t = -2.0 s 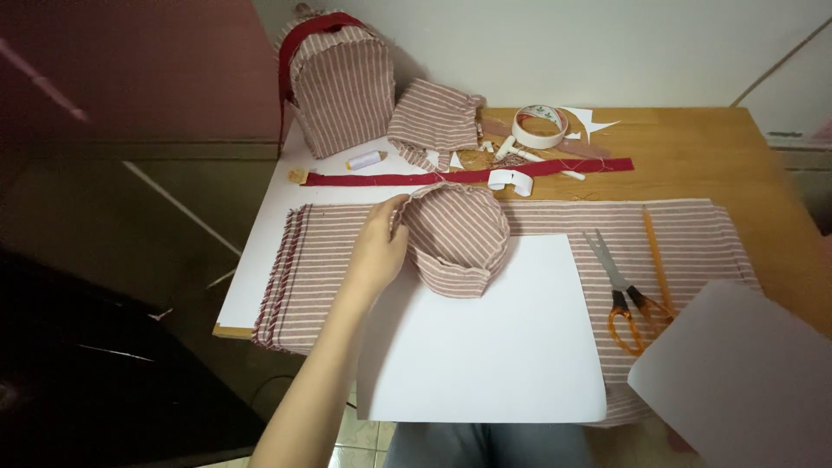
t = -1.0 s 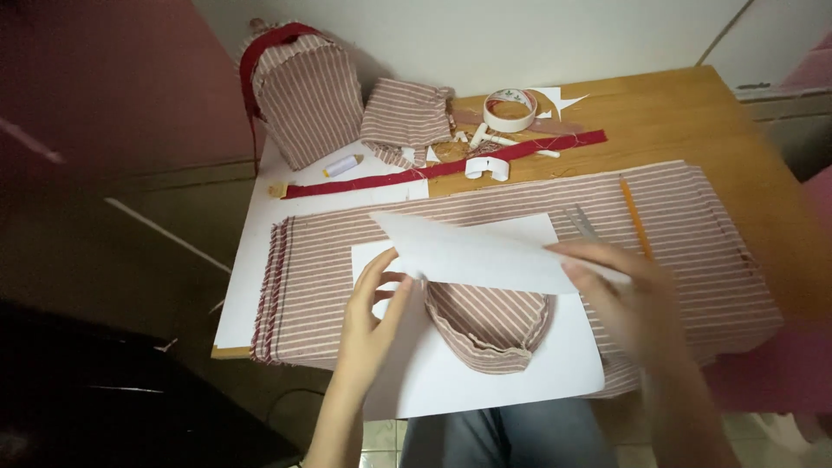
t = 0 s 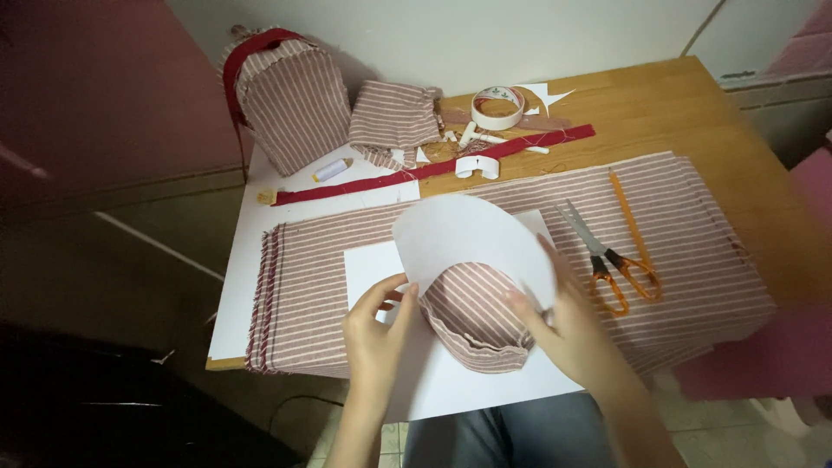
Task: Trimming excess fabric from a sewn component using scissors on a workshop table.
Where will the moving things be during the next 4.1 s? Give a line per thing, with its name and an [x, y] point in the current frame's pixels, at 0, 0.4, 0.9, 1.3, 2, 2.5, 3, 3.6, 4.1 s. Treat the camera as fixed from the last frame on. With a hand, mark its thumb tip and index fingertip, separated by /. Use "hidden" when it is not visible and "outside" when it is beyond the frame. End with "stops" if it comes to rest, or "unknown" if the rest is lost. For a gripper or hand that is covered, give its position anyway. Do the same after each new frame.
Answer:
curved white paper brim template: [473, 234] [458, 233] [450, 234] [458, 231] [445, 228] [461, 224] [461, 218] [468, 221] [469, 218]
left hand: [415, 292]/[411, 280] [419, 294]/[416, 286] [420, 289]/[411, 294] [410, 278]/[406, 276] [417, 270]/[412, 261] [425, 266]/[408, 257] [418, 262]/[413, 269] [426, 259]/[414, 260] [429, 255]/[412, 254]
right hand: [512, 296]/[519, 246] [540, 306]/[531, 274] [540, 301]/[529, 268] [539, 298]/[533, 265] [536, 295]/[529, 269] [510, 277]/[531, 276] [510, 266]/[532, 275] [506, 259]/[529, 264] [505, 261]/[526, 260]

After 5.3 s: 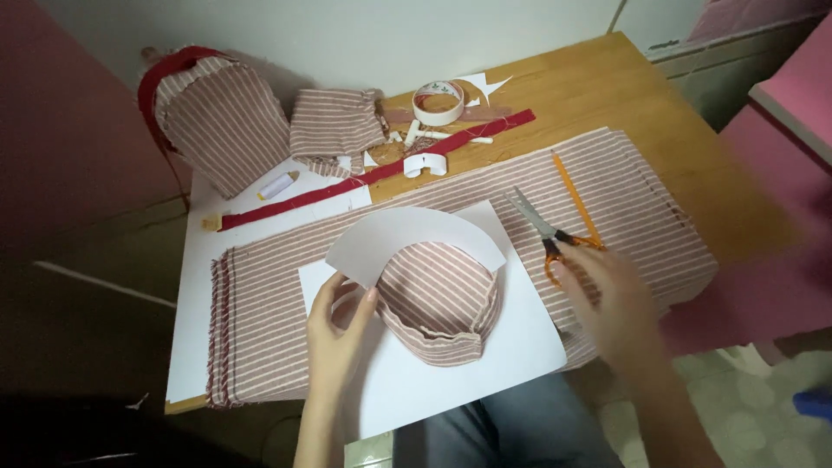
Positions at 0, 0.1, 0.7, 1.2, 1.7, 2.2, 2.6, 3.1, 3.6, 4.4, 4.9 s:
round striped fabric cap crown: [435, 302] [436, 302] [437, 300] [434, 301] [433, 316] [470, 326] [479, 323] [484, 321] [489, 342] [463, 288] [433, 277]
curved white paper brim template: [411, 227] [411, 227] [413, 224] [407, 225] [380, 254] [412, 311] [417, 324] [440, 329] [544, 299] [428, 220] [404, 199]
left hand: [373, 292]/[354, 265] [370, 296]/[353, 269] [349, 312]/[328, 303] [434, 363]/[426, 338] [462, 377]/[454, 366] [540, 444]/[551, 392] [490, 421]/[497, 408] [444, 404]/[451, 380] [501, 389]/[519, 374] [402, 353]/[408, 329] [386, 301]/[365, 269]
right hand: [555, 279]/[554, 246] [565, 281]/[567, 247] [565, 269]/[567, 246] [473, 368]/[466, 322] [499, 355]/[490, 334] [523, 309]/[512, 268] [523, 284]/[506, 261] [524, 271]/[523, 247] [552, 285]/[538, 249] [502, 292]/[514, 237] [480, 300]/[491, 238]

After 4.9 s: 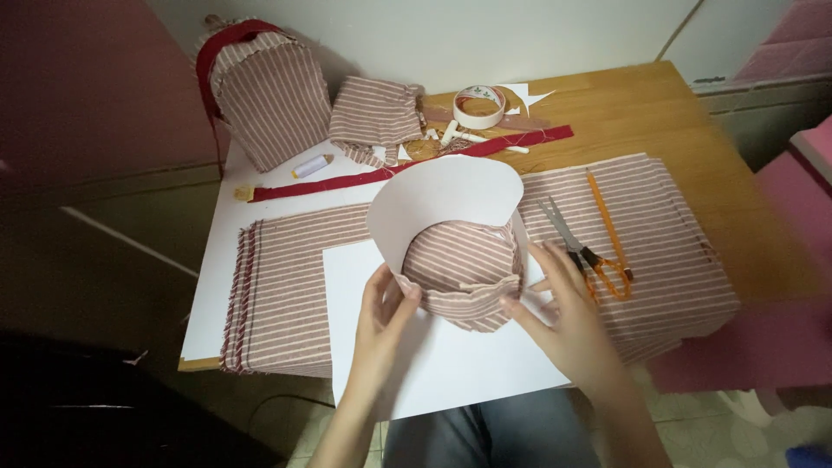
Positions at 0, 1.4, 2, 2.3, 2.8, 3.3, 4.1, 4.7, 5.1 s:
round striped fabric cap crown: [460, 276] [466, 275] [472, 285] [474, 287] [475, 288] [472, 287] [462, 279] [460, 288] [454, 290]
curved white paper brim template: [445, 195] [349, 212] stops
left hand: [414, 292]/[394, 258] [451, 329]/[440, 305] [468, 350]/[460, 328] [469, 347]/[451, 338] [474, 350]/[460, 345] [476, 357]/[471, 337] [468, 345]/[452, 305] [467, 326]/[433, 321] [447, 325]/[422, 317]
right hand: [505, 304]/[523, 246] [514, 326]/[510, 302] [499, 360]/[501, 344] [497, 358]/[501, 343] [500, 352]/[512, 357] [506, 343]/[516, 344] [500, 322]/[502, 313] [493, 327]/[483, 315] [498, 333]/[489, 292]

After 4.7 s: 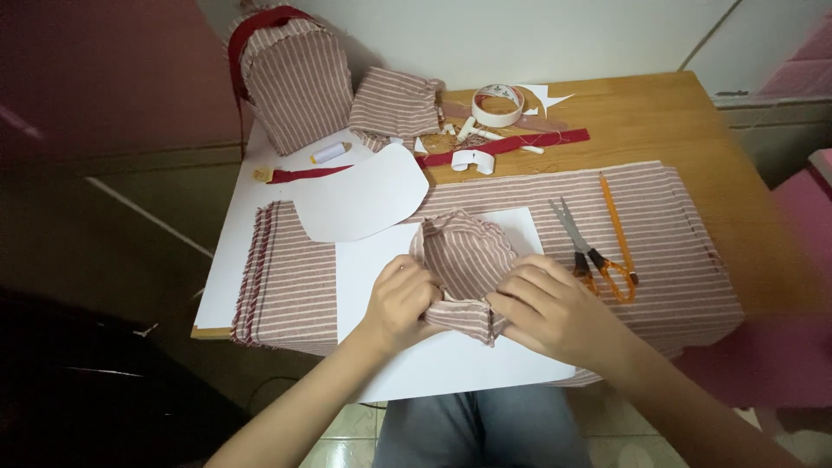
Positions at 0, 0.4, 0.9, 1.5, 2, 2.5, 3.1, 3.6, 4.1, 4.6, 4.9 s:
round striped fabric cap crown: [465, 276] [459, 278] [459, 270] [458, 282] [464, 287] [458, 280] [441, 265] [440, 265] [436, 264] [443, 260] [445, 260]
left hand: [469, 313]/[437, 306] [450, 311]/[426, 301] [441, 300]/[414, 277] [403, 229]/[404, 242] [444, 264]/[421, 247] [444, 263]/[416, 243] [415, 231]/[392, 228] [414, 231]/[388, 229] stops
right hand: [494, 315]/[486, 303] [499, 322]/[493, 281] [491, 302]/[496, 268] [496, 275]/[479, 230] [521, 256]/[494, 231] [493, 275]/[493, 235] [500, 290]/[502, 235] [498, 309]/[508, 241] [487, 313]/[511, 243] [485, 296]/[521, 242] [490, 298]/[526, 245]

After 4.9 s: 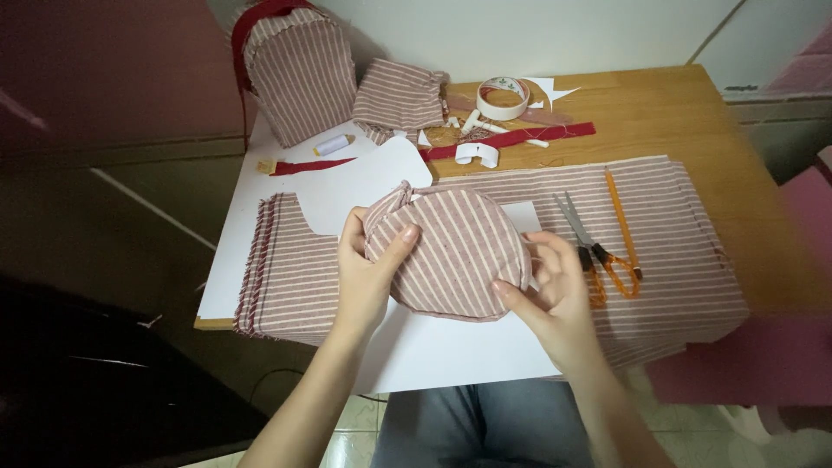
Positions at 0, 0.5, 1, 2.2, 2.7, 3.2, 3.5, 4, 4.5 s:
round striped fabric cap crown: [449, 252] [471, 274] [470, 276] [469, 280] [461, 289] [461, 288] [459, 296] [463, 297] [471, 295]
left hand: [415, 228]/[390, 227] [456, 248]/[430, 236] [434, 238]/[429, 231] [453, 243]/[427, 243] [463, 260]/[435, 249] [455, 260]/[434, 224] [453, 265]/[436, 230] [462, 282]/[438, 224] [432, 249]/[435, 239]
right hand: [493, 291]/[529, 237] [498, 245]/[501, 209] [502, 246]/[511, 211] [496, 230]/[480, 209] [479, 248]/[450, 230] [475, 239]/[458, 223] [479, 250]/[453, 244] [467, 244]/[460, 249] [469, 231]/[458, 228]

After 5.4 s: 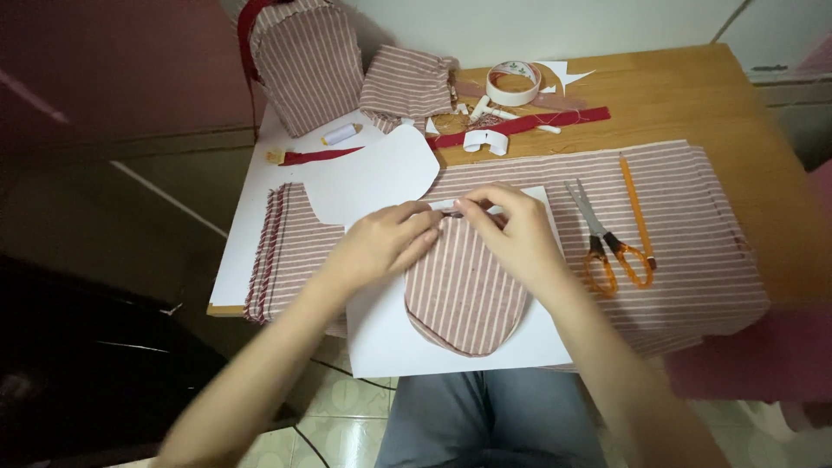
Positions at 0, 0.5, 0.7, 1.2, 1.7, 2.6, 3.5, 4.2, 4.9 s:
round striped fabric cap crown: [465, 282] [460, 284] [461, 285] [464, 284] [467, 272] [485, 258] [488, 261] [488, 255] [491, 238]
left hand: [440, 238]/[443, 220] [439, 259]/[423, 228] [439, 254]/[424, 227] [424, 252]/[430, 222] [421, 247]/[425, 214] [419, 262]/[424, 246] [426, 289]/[425, 283] [415, 263]/[419, 254] [424, 259]/[431, 258]
right hand: [462, 205]/[458, 201] [449, 215]/[446, 209] [454, 226]/[449, 214] [462, 212]/[456, 202] [455, 217]/[451, 199] [423, 291]/[421, 236] [451, 283]/[436, 255] [449, 308]/[442, 265] [478, 295]/[459, 289]

